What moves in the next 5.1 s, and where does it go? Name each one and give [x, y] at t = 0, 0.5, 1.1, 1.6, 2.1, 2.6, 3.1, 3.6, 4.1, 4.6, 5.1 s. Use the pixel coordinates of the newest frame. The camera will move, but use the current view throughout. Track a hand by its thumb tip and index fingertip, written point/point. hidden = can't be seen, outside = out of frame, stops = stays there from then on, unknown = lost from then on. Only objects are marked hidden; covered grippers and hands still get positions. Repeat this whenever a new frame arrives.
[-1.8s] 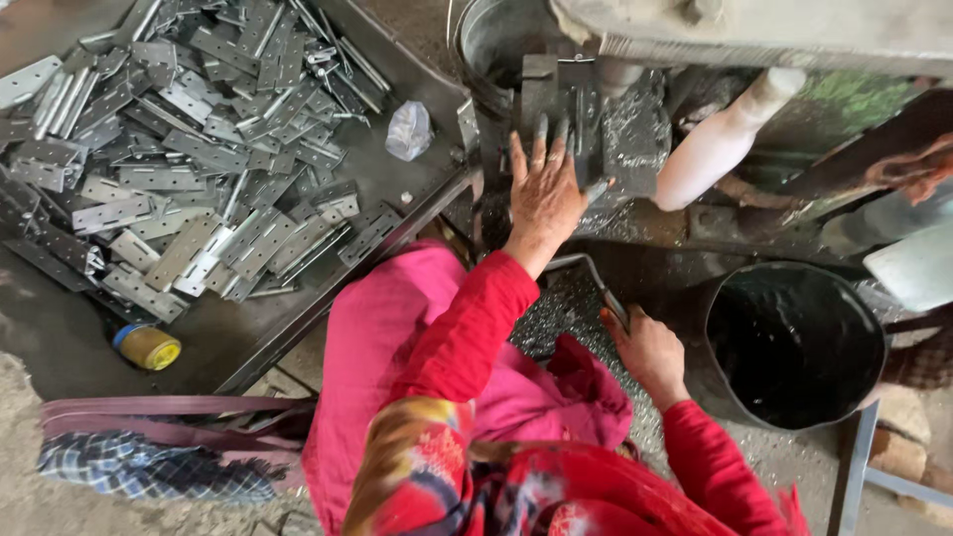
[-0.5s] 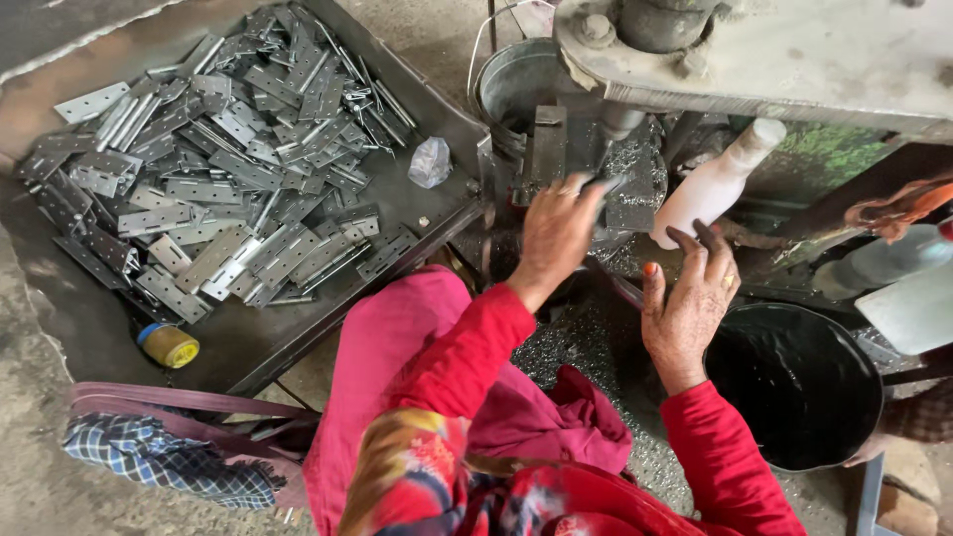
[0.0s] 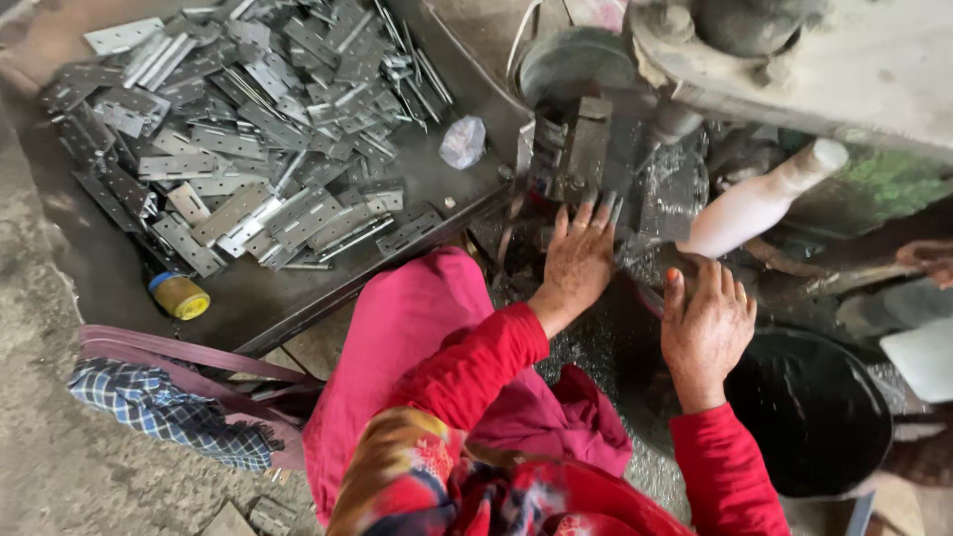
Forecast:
bent metal lever handle: [643, 293] [635, 298] [621, 295] [620, 293] [617, 302] [624, 302] [631, 269] [635, 268] [631, 264] [638, 277] [645, 290]
steel hinge: [608, 208] [612, 205] [614, 184] [613, 171] [614, 166] [627, 140] stops
steel hinge: [348, 234] [348, 234] [348, 234] [348, 234] [348, 234] [348, 234] [347, 226] [346, 219] [410, 208] [634, 300] [648, 229]
left hand: [608, 245]/[613, 199] [633, 233]/[609, 182] [617, 216]/[606, 181] [646, 218]/[608, 178] [649, 220]/[606, 178] [658, 195]/[622, 161] [396, 240]/[362, 212] [359, 248]/[345, 224] [397, 190]/[392, 194] [627, 263]/[627, 254] [599, 257]/[613, 235]
right hand: [670, 270]/[690, 252] [653, 278]/[681, 261] [639, 311]/[653, 313] [639, 319]/[653, 325] [633, 325]/[649, 330] [639, 330]/[654, 333] [659, 262]/[684, 254] [657, 269]/[683, 270] [652, 272]/[678, 276] [647, 296]/[659, 296] [669, 283]/[702, 278]

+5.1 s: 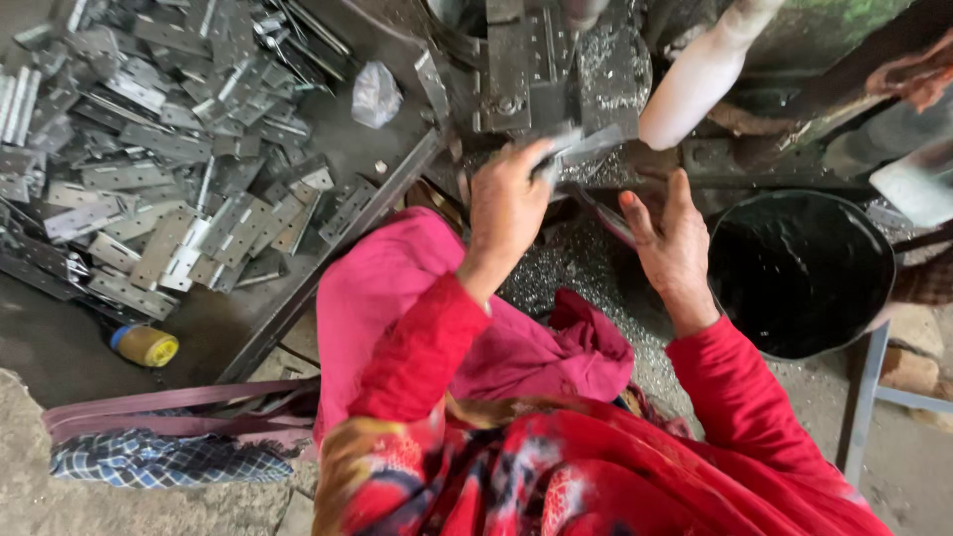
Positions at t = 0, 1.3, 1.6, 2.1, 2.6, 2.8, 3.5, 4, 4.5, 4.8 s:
bent metal lever handle: [599, 211] [588, 231] [596, 218] [587, 220] [592, 213] [602, 215] [595, 201] [589, 243] [595, 242] [591, 219]
steel hinge: [578, 147] [549, 84] [551, 90] [548, 84] [554, 89] [566, 165] [554, 124] [552, 102] [561, 93] [552, 79]
left hand: [545, 188]/[555, 160] [556, 112]/[545, 72] [576, 119]/[546, 91] [596, 111]/[541, 72] [574, 145]/[544, 97] [545, 196]/[551, 176] [571, 175]/[547, 125] [572, 135]/[544, 100] [573, 135]/[557, 115] [570, 123]/[541, 104]
right hand: [622, 197]/[658, 182] [593, 260]/[621, 250] [606, 254]/[635, 232] [598, 255]/[629, 239] [611, 209]/[643, 172] [615, 188]/[649, 147] [612, 187]/[637, 163] [595, 272]/[632, 255] [595, 274]/[630, 273] [603, 240]/[640, 220]

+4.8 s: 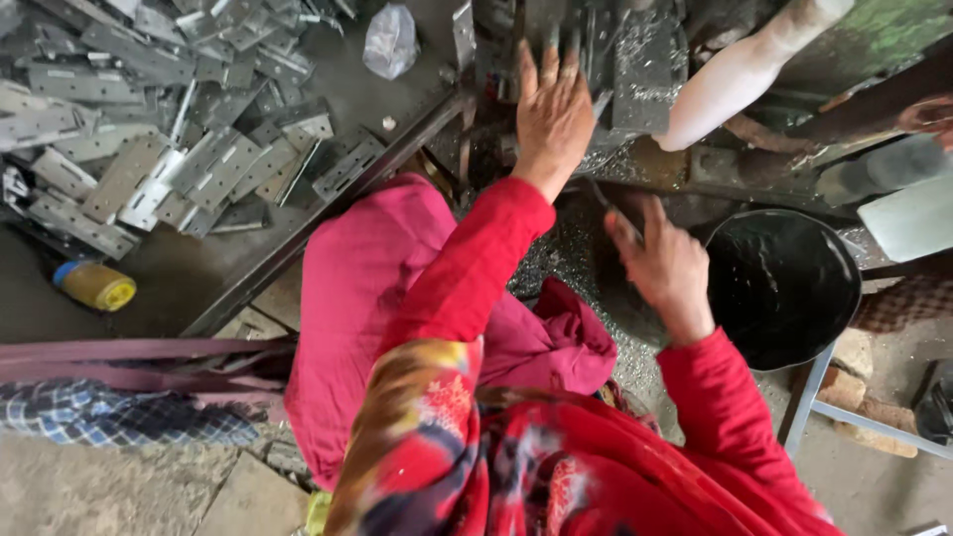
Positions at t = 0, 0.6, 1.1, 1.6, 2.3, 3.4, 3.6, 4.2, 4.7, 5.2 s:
bent metal lever handle: [603, 203] [601, 216] [624, 200] [624, 200] [624, 200] [610, 183] [605, 229] [609, 220] stops
steel hinge: [587, 45] [587, 44] [598, 17] [598, 17] [598, 17] hidden hidden hidden hidden hidden
steel hinge: [289, 170] [289, 170] [289, 170] [261, 144] [667, 151] [592, 93] [594, 79] [598, 68] [590, 39] [595, 15]
left hand: [599, 97]/[570, 71] [629, 95]/[580, 53] [444, 136]/[434, 124] [290, 157]/[275, 135] [661, 169]/[644, 155] [607, 124]/[583, 99] [604, 118]/[585, 86] [593, 110]/[588, 76] [595, 89]/[585, 68] [602, 62]/[587, 43]
right hand: [615, 226]/[653, 209] [619, 233]/[634, 245] [661, 226]/[703, 196] [650, 170]/[678, 159] [659, 180]/[679, 169] [636, 198]/[668, 185] [608, 256]/[641, 263] [608, 244]/[631, 257] [611, 241]/[628, 251] [614, 247]/[639, 238]

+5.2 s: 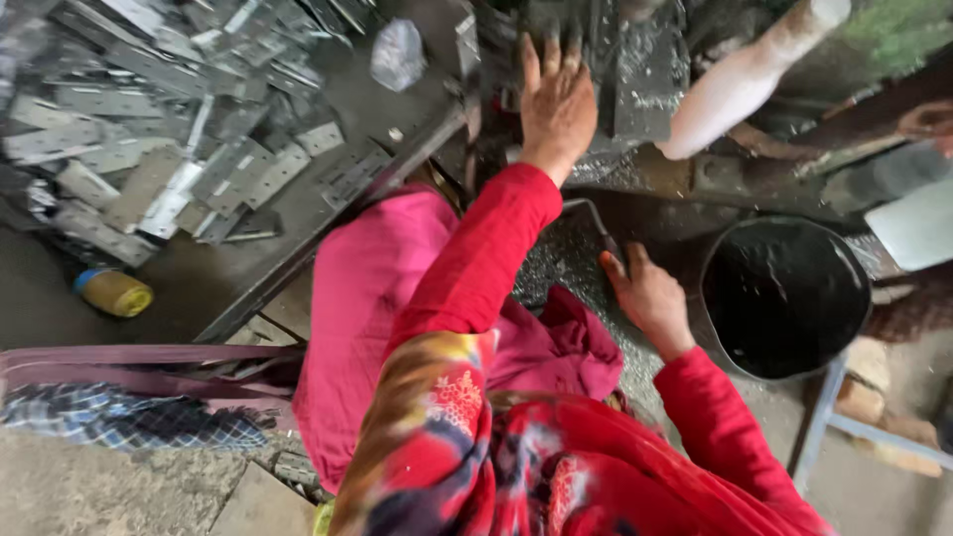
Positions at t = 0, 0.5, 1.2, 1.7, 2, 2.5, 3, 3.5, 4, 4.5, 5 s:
bent metal lever handle: [600, 228] [617, 204] [620, 203] [601, 233] [601, 217] [600, 208] [602, 206] [597, 212] [602, 209] [595, 219] [606, 211]
steel hinge: [584, 37] [608, 103] [589, 95] [586, 85] [586, 101] [583, 83] [585, 67] [584, 61] [585, 80] [573, 64] [590, 14]
left hand: [592, 80]/[577, 63] [611, 123]/[619, 85] [592, 115]/[580, 65] [613, 104]/[572, 64] [599, 144]/[572, 108] [589, 122]/[577, 102] [583, 106]/[576, 84] [610, 110]/[570, 79] [612, 161]/[569, 108] [607, 146]/[565, 106] [363, 142]/[359, 135]
right hand: [606, 258]/[631, 250] [648, 178]/[675, 157] [634, 183]/[665, 180] [604, 257]/[639, 267] [616, 246]/[636, 250] [622, 243]/[637, 240] [625, 236]/[642, 240] [613, 245]/[628, 239] [626, 215]/[651, 194] [611, 233]/[639, 215] [638, 199]/[663, 181]

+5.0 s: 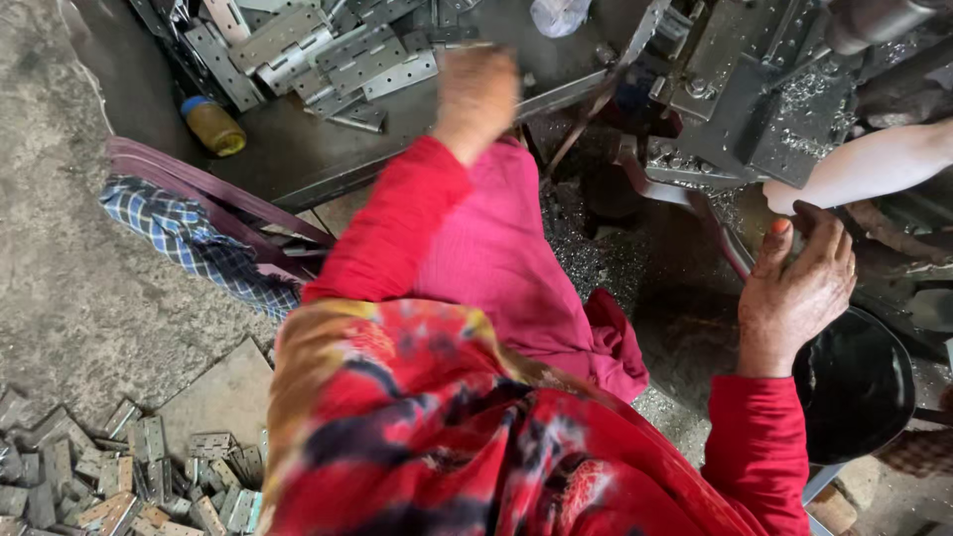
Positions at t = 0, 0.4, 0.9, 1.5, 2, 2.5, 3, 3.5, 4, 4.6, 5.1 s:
bent metal lever handle: [718, 231] [718, 231] [718, 231] [718, 231] [718, 231] [737, 236] [723, 226] [702, 237] [704, 230] [689, 251] [683, 254]
steel hinge: [489, 102] [489, 102] [489, 102] [478, 92] [566, 60] [761, 148] [763, 111] [759, 107] [767, 96] [779, 67] [781, 53]
left hand: [503, 73]/[501, 65] [483, 100]/[458, 47] [462, 102]/[462, 80] [458, 97]/[455, 75] [542, 57]/[534, 37] [734, 177]/[759, 149] [709, 162]/[713, 146] [716, 157]/[709, 140] [733, 139]/[729, 119] [746, 112]/[747, 76] [758, 93]/[755, 72]
right hand: [782, 224]/[801, 218] [779, 219]/[796, 221] [770, 221]/[795, 215] [770, 224]/[800, 214] [776, 220]/[808, 217] [775, 230]/[805, 220] [762, 233]/[791, 235] [710, 269]/[729, 271] [723, 268]/[728, 279] [694, 272]/[708, 296] [683, 280]/[694, 291]

